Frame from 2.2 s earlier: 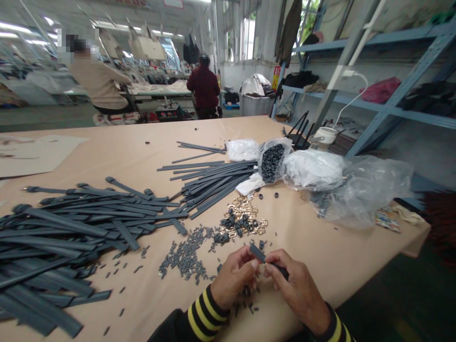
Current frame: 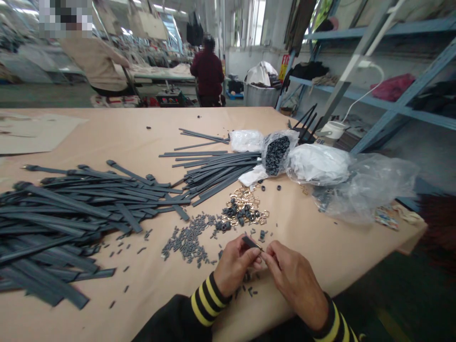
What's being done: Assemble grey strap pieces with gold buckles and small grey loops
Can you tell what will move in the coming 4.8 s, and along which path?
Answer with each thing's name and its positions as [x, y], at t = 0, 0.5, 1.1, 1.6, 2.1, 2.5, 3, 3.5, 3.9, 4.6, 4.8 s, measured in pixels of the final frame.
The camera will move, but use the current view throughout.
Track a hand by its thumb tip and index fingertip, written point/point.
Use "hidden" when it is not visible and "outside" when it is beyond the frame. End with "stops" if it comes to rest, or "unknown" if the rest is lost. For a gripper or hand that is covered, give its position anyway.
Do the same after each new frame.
grey strap: [271, 267] [280, 281] [284, 287] [275, 296] [281, 308] [288, 315] [282, 323] [288, 307] [285, 296] [287, 270] [307, 257]
gold buckle: [261, 251] [262, 256] [264, 262] [259, 268] [261, 272] [262, 269] [265, 275] [266, 266] [264, 262] [265, 258] [258, 242]
left hand: [261, 250]/[257, 253] [264, 252]/[262, 258] [267, 254]/[264, 261] [263, 255]/[255, 274] [262, 260]/[260, 265] [264, 258]/[262, 270] [265, 265]/[262, 272] [267, 258]/[263, 273] [265, 251]/[265, 264] [263, 256]/[261, 255] [262, 243]/[257, 243]
right hand: [267, 255]/[269, 262] [264, 258]/[272, 272] [264, 260]/[270, 273] [261, 267]/[268, 278] [263, 265]/[272, 278] [265, 266]/[267, 289] [264, 273]/[269, 296] [271, 271]/[276, 286] [267, 265]/[264, 276] [273, 265]/[281, 280] [297, 253]/[305, 268]

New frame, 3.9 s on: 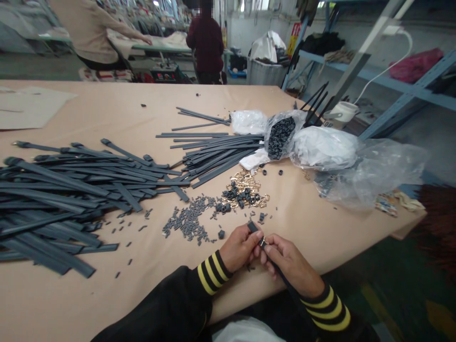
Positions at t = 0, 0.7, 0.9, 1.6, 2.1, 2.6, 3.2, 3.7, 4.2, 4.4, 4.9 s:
grey strap: [281, 273] [284, 250] [304, 238] [310, 225] [310, 227] [280, 236] [278, 239] [279, 243] [281, 242] [280, 246] [285, 257]
gold buckle: [262, 242] [263, 238] [257, 224] hidden hidden hidden hidden hidden hidden hidden hidden
gold buckle: hidden hidden hidden hidden [274, 200] [264, 225] [260, 229] [262, 236] [260, 229] [257, 225] [271, 249]
left hand: [264, 232]/[262, 243] [261, 236]/[260, 236] [261, 225]/[256, 224] [270, 197]/[268, 200] [281, 196]/[276, 202] [269, 227]/[263, 232] [259, 224]/[258, 235] [263, 227]/[260, 239] [262, 225]/[260, 229] [259, 221]/[254, 225] [268, 242]/[265, 247]
right hand: [265, 244]/[262, 254] [270, 245]/[277, 258] [294, 235]/[301, 248] [306, 221]/[304, 233] [303, 222]/[301, 232] [266, 232]/[265, 240] [264, 234]/[265, 242] [264, 239]/[265, 246] [275, 233]/[275, 242] [275, 242]/[270, 246] [278, 251]/[276, 256]

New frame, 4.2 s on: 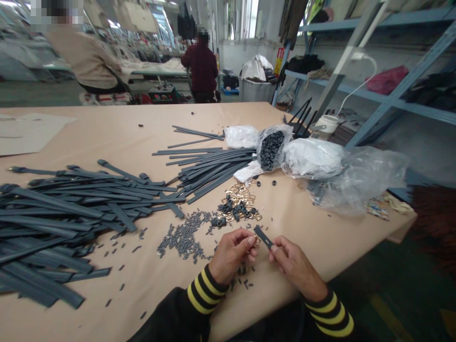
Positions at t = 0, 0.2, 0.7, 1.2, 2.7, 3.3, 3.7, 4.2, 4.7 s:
grey strap: [278, 255] [277, 259] [281, 270] [276, 269] hidden hidden [284, 261] [274, 259] [270, 249]
gold buckle: [256, 242] [253, 238] [267, 262] [265, 264] hidden hidden [260, 257] [256, 252] [253, 247]
left hand: [257, 238]/[256, 242] [254, 234]/[250, 238] [263, 255]/[261, 260] [267, 256]/[264, 268] unknown
right hand: [271, 245]/[272, 255] [271, 255]/[267, 260] [274, 264]/[273, 270] [270, 265]/[264, 263] unknown

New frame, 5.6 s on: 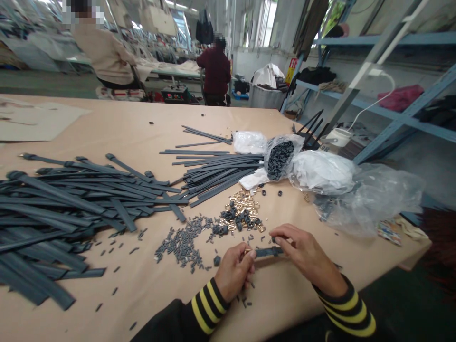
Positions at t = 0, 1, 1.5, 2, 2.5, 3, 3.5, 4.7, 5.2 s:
grey strap: [284, 252] [294, 258] [293, 260] [294, 256] [291, 248] [290, 246] [294, 270] [278, 280] [155, 253]
gold buckle: [249, 251] [252, 253] [252, 253] [252, 251] [253, 253] [255, 257] [251, 257] [251, 262] [258, 266]
small grey loop: [275, 251] [271, 260] [271, 259] [265, 252] [267, 257] [261, 261] [265, 263] [257, 266] hidden
left hand: [257, 251]/[252, 262] [258, 253]/[255, 264] [258, 254]/[255, 265] [256, 250]/[253, 261] [259, 256]/[257, 268] [256, 255]/[258, 275] [262, 258]/[258, 268] [262, 265]/[258, 273] [266, 276]/[264, 273]
right hand: [277, 239]/[269, 238] [277, 259]/[271, 256] [276, 259]/[273, 257] [272, 252]/[268, 254] [270, 260]/[270, 254] [263, 261]/[265, 259] [281, 263]/[275, 253] [269, 276]/[273, 295] unknown

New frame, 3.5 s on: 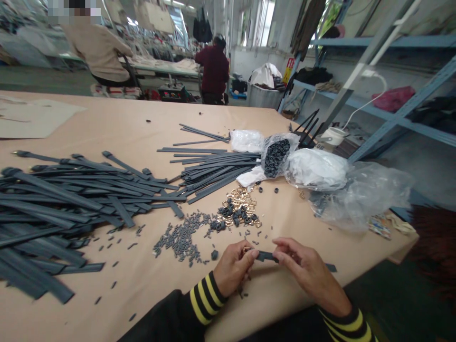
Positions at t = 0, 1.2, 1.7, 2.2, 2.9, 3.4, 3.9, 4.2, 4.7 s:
grey strap: [289, 261] [274, 271] [154, 245] outside [50, 191] stops
gold buckle: [248, 250] [247, 255] [255, 259] outside hidden hidden hidden hidden hidden
grey strap: hidden hidden hidden hidden [216, 190] [291, 235] [283, 243] [283, 244] [280, 248]
left hand: [259, 250]/[255, 260] [259, 257]/[254, 265] [262, 267]/[260, 265] [13, 179]/[14, 177] [201, 200]/[203, 203] [251, 243]/[246, 251] [246, 238]/[243, 248] stops
right hand: [277, 255]/[271, 246] [265, 267]/[268, 285] unknown

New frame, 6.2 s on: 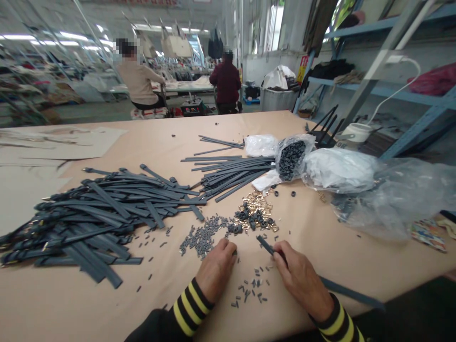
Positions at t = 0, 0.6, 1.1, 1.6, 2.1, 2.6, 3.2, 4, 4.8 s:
grey strap: [317, 278] [284, 262] [287, 255] [283, 261] [285, 257] [287, 269] [284, 267] [273, 262] [283, 251]
small grey loop: [234, 253] [258, 241] [257, 246] [264, 253] [260, 254] [262, 258] [269, 259] [261, 254] [264, 240]
left hand: [235, 255]/[239, 257] [259, 245]/[255, 249] [258, 243]/[254, 247] [265, 253]/[265, 254] [263, 252]/[260, 251] [262, 254]/[263, 255] [266, 255]/[264, 254] [264, 252]/[260, 255] [244, 225]/[248, 226]
right hand: [278, 255]/[274, 255] [271, 254]/[267, 262] [273, 251]/[274, 259] [264, 255]/[267, 260] [275, 251]/[275, 262] [276, 264]/[284, 277] [272, 259]/[279, 278] [262, 258]/[265, 261] [281, 251]/[279, 254]

